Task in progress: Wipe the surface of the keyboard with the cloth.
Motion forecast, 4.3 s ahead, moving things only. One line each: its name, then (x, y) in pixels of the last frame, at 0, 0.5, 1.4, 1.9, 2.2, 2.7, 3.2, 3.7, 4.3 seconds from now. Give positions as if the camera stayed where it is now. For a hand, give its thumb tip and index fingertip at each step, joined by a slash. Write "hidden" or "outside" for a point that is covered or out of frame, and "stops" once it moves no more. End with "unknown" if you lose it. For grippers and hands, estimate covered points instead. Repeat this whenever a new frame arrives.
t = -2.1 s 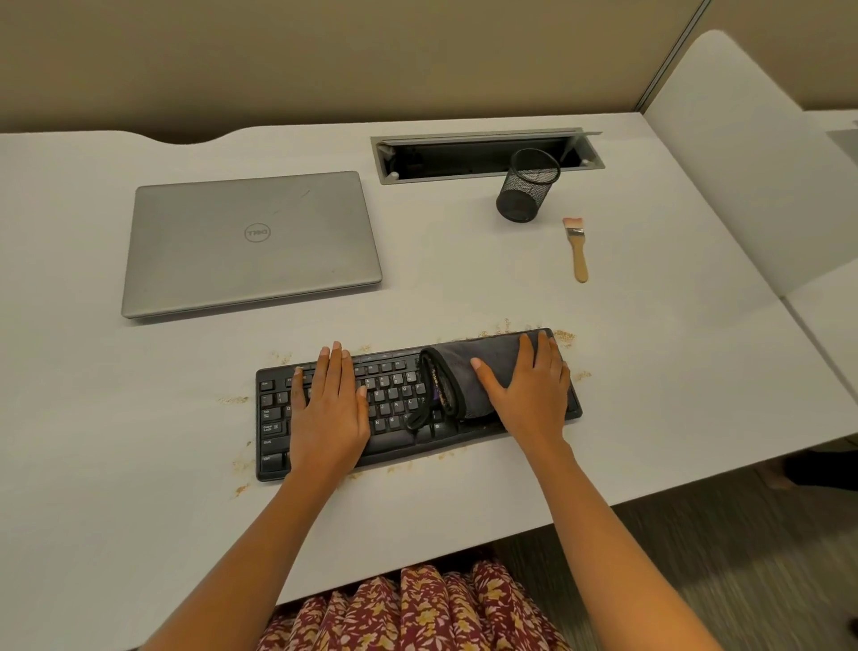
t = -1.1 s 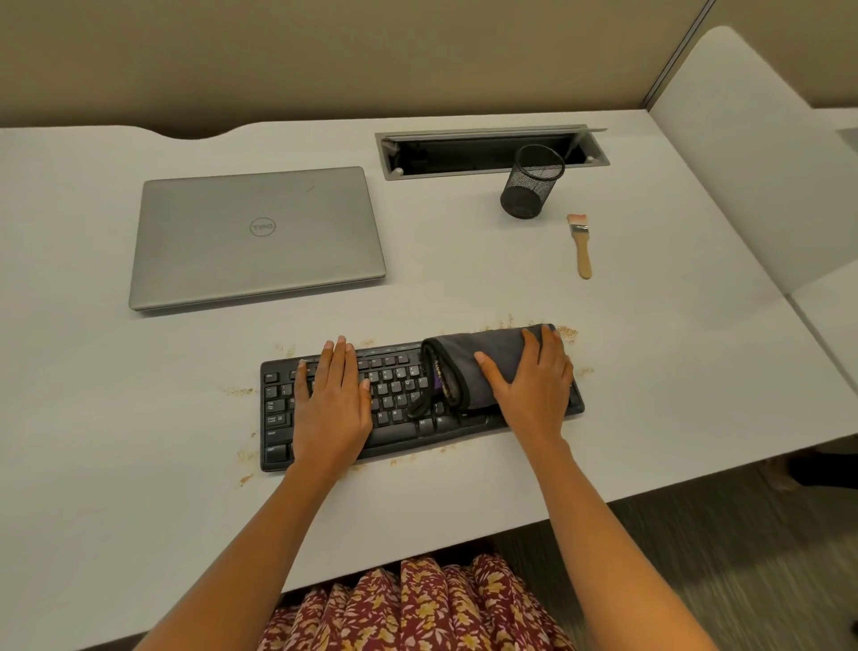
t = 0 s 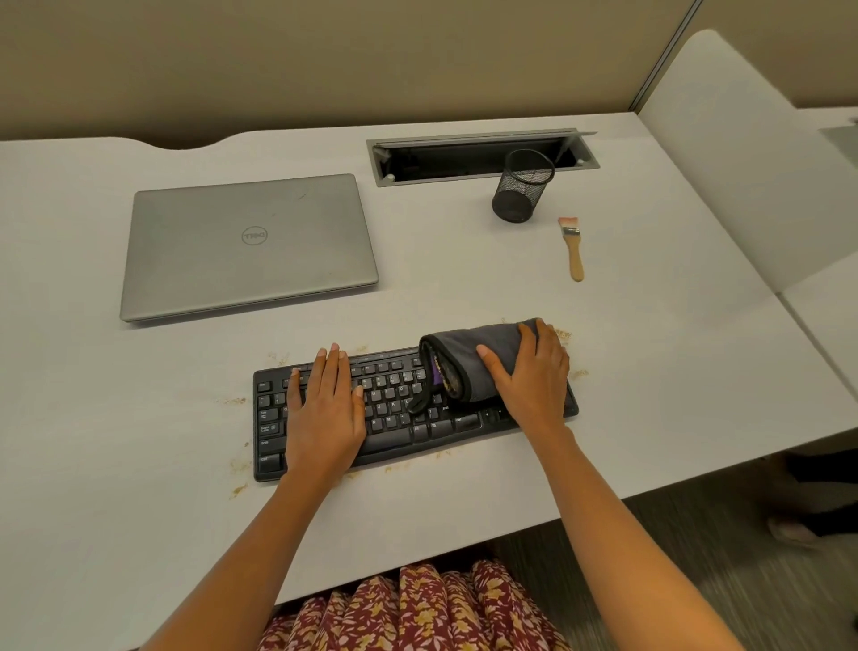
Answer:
dark gray folded cloth: (485, 362) (493, 380) (491, 377) (490, 375) (476, 388) (498, 389) (501, 392) (500, 388) (492, 377)
right hand: (485, 345)/(524, 332) (503, 380)/(539, 361) (504, 375)/(536, 357) (505, 372)/(534, 350) (482, 396)/(513, 375) (518, 391)/(540, 364) (526, 412)/(552, 379) (532, 401)/(552, 369) (524, 388)/(541, 356)

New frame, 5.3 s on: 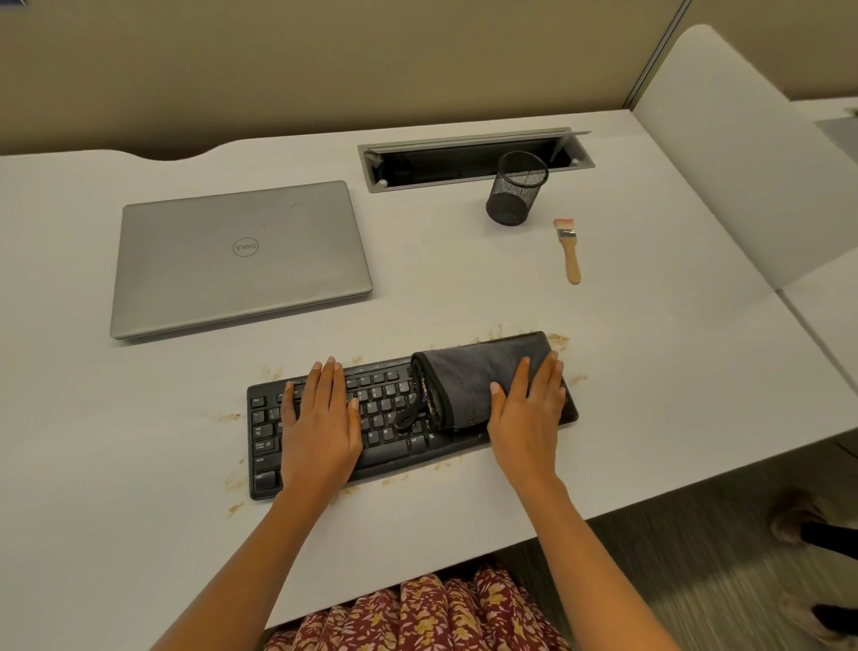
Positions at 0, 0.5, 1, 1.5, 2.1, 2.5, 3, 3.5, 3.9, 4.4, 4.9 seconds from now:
dark gray folded cloth: (483, 384) (482, 390) (473, 389) (458, 399) (441, 402) (447, 405) (467, 379) (438, 393) (488, 387) (434, 389) (439, 385)
left hand: (350, 401)/(332, 368) (349, 402)/(332, 369) (348, 402)/(333, 369) (332, 410)/(318, 374) (327, 415)/(312, 379) (328, 415)/(313, 379) (327, 416)/(313, 381) (320, 416)/(307, 384) (308, 421)/(286, 388) (290, 426)/(273, 394) (282, 441)/(258, 409)
right hand: (494, 389)/(527, 365) (493, 408)/(523, 385) (489, 406)/(515, 383) (481, 415)/(504, 384) (401, 430)/(417, 394) (405, 418)/(417, 381) (419, 381)/(442, 346) (399, 401)/(416, 364) (437, 385)/(449, 356) (387, 382)/(403, 364) (379, 376)/(392, 358)

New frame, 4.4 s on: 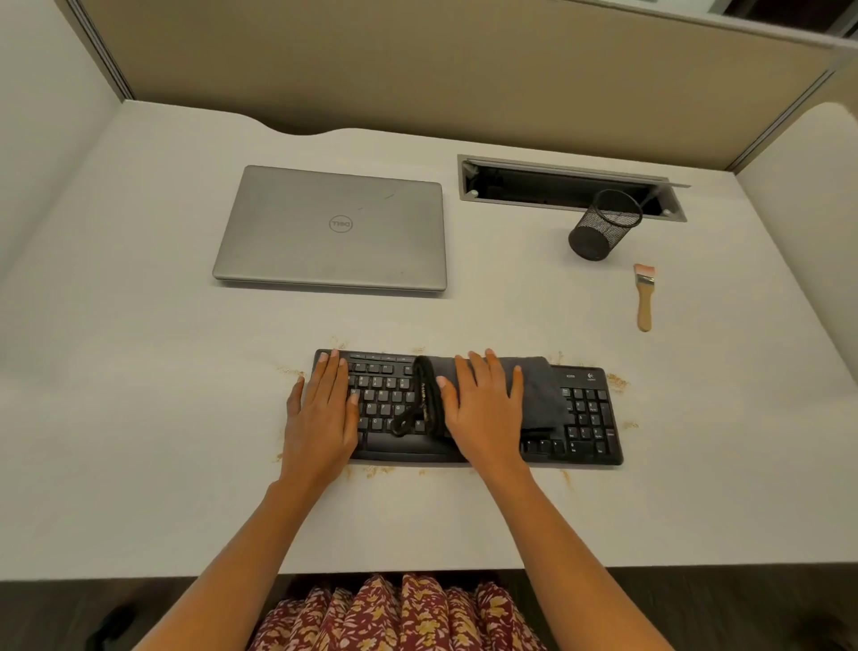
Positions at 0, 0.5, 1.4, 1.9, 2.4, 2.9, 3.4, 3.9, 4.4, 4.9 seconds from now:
dark gray folded cloth: (488, 396) (494, 393) (422, 390) (428, 412) (408, 376) (402, 382) (399, 386) (392, 396) (391, 388) (388, 401)
left hand: (349, 394)/(338, 362) (339, 406)/(322, 371) (319, 428)/(316, 388) (319, 431)/(316, 394) (311, 435)/(314, 400) (315, 430)/(314, 400) (316, 439)/(308, 402) (304, 448)/(274, 413) (299, 455)/(285, 417) (298, 451)/(263, 416)
right hand: (446, 378)/(462, 365) (440, 370)/(453, 357) (352, 381)/(358, 364) (354, 426)/(352, 401) (338, 359)/(342, 346) (348, 392)/(351, 362) (327, 396)/(340, 361) (327, 419)/(333, 370) (320, 388)/(338, 347) (316, 400)/(328, 356)

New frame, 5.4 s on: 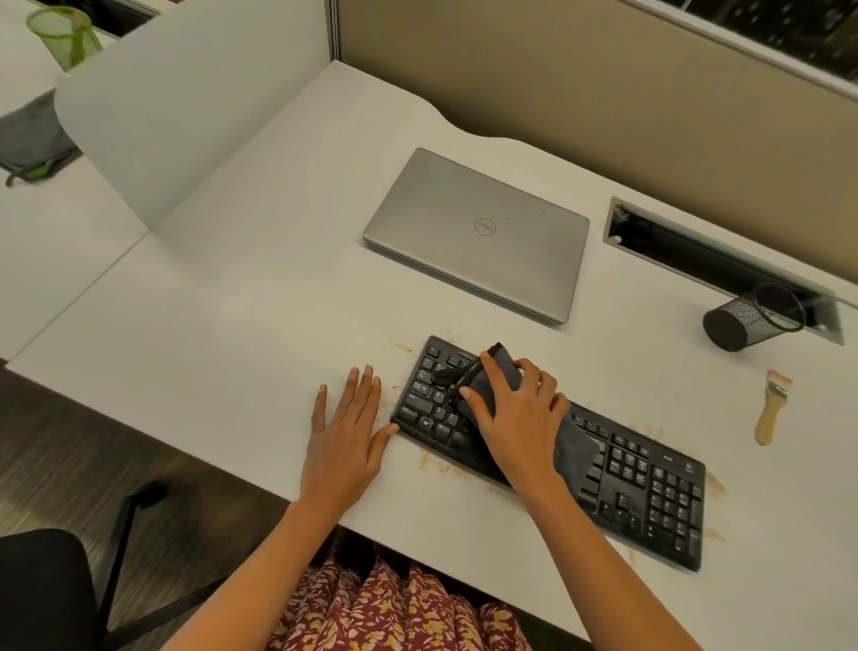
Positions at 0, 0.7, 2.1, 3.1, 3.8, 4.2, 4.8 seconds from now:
dark gray folded cloth: (527, 423) (587, 455) (524, 425) (484, 391) (471, 405) (469, 397) (467, 407)
left hand: (391, 424)/(372, 379) (390, 427)/(383, 384) (391, 430)/(391, 389) stops
right hand: (469, 388)/(490, 357) (619, 431)/(640, 428) (469, 408)/(486, 373) (431, 377)/(449, 343) (416, 393)/(434, 356) (419, 372)/(438, 344) (416, 390)/(433, 357)

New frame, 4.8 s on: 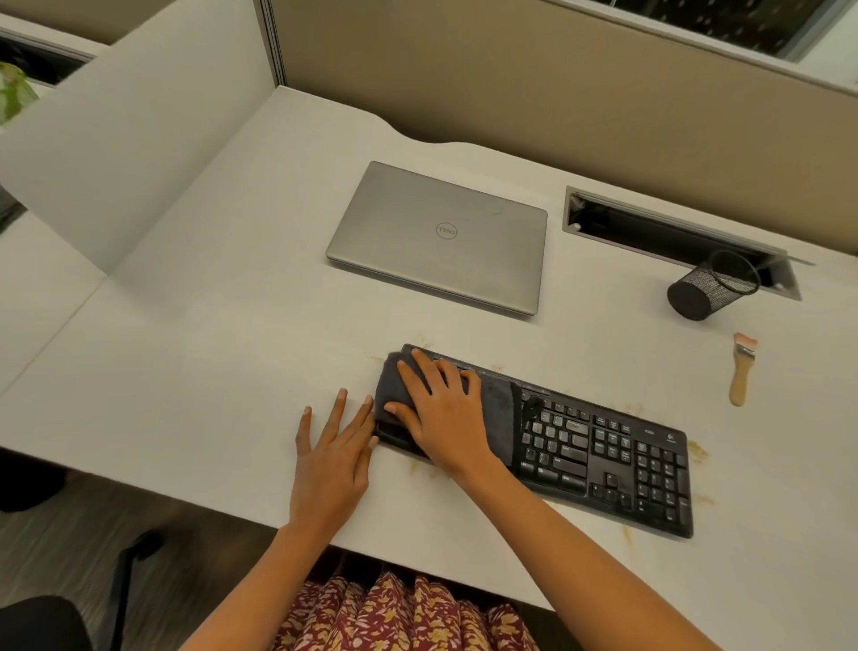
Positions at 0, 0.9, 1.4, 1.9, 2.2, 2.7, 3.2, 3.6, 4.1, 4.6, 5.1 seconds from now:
dark gray folded cloth: (448, 409) (529, 424) (440, 413) (497, 440) (549, 445) (470, 406) (463, 423) (546, 449) (461, 413) (453, 393) (509, 439)
left hand: (368, 439)/(374, 405) (371, 440)/(372, 404) (368, 438)/(369, 403) (373, 440)/(371, 405) (372, 439)/(373, 404) (372, 440)/(374, 405) (372, 440)/(373, 407) (374, 438)/(373, 406) (374, 439)/(373, 406) (375, 441)/(373, 407) (387, 442)/(381, 402)
right hand: (395, 400)/(409, 365) (479, 397)/(496, 370) (385, 411)/(397, 376) (454, 445)/(460, 403) (501, 429)/(514, 395) (419, 383)/(437, 357) (411, 430)/(416, 391) (493, 459)/(494, 417) (405, 412)/(413, 377) (404, 384)/(415, 356) (459, 451)/(460, 408)

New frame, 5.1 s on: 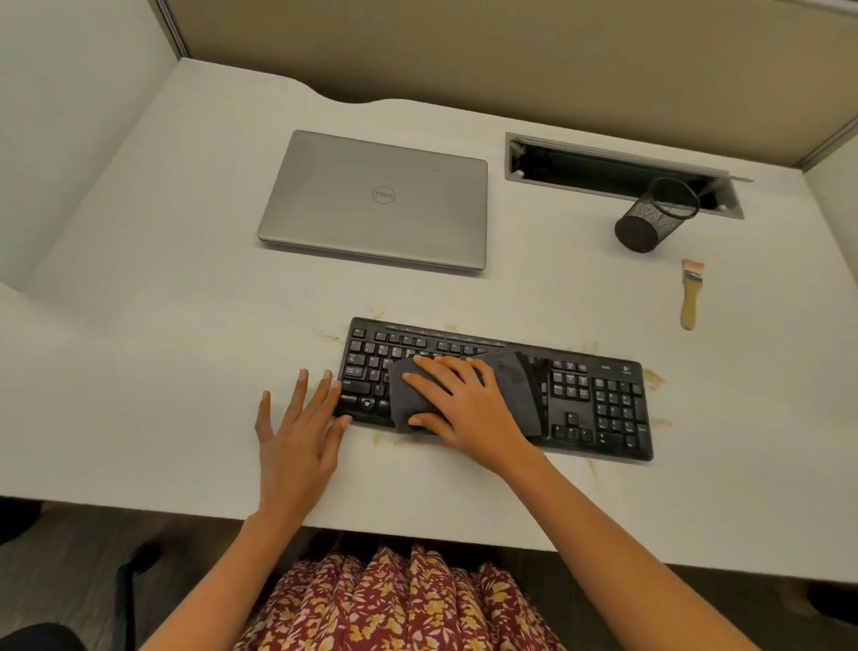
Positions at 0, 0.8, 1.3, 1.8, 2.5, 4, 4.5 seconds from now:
dark gray folded cloth: (466, 395) (581, 402) (454, 358) (476, 369) (532, 413) (575, 389) (553, 381)
left hand: (344, 417)/(334, 379) (410, 380)/(397, 340) (391, 393)/(367, 348) (418, 397)/(390, 347) (441, 380)/(434, 341) (416, 370)/(435, 347) (416, 370)/(435, 348)
right hand: (418, 414)/(416, 373) (530, 381)/(541, 351) (404, 361)/(407, 328) (433, 379)/(434, 341) (475, 421)/(480, 382) (522, 372)/(529, 342) (507, 385)/(521, 340)

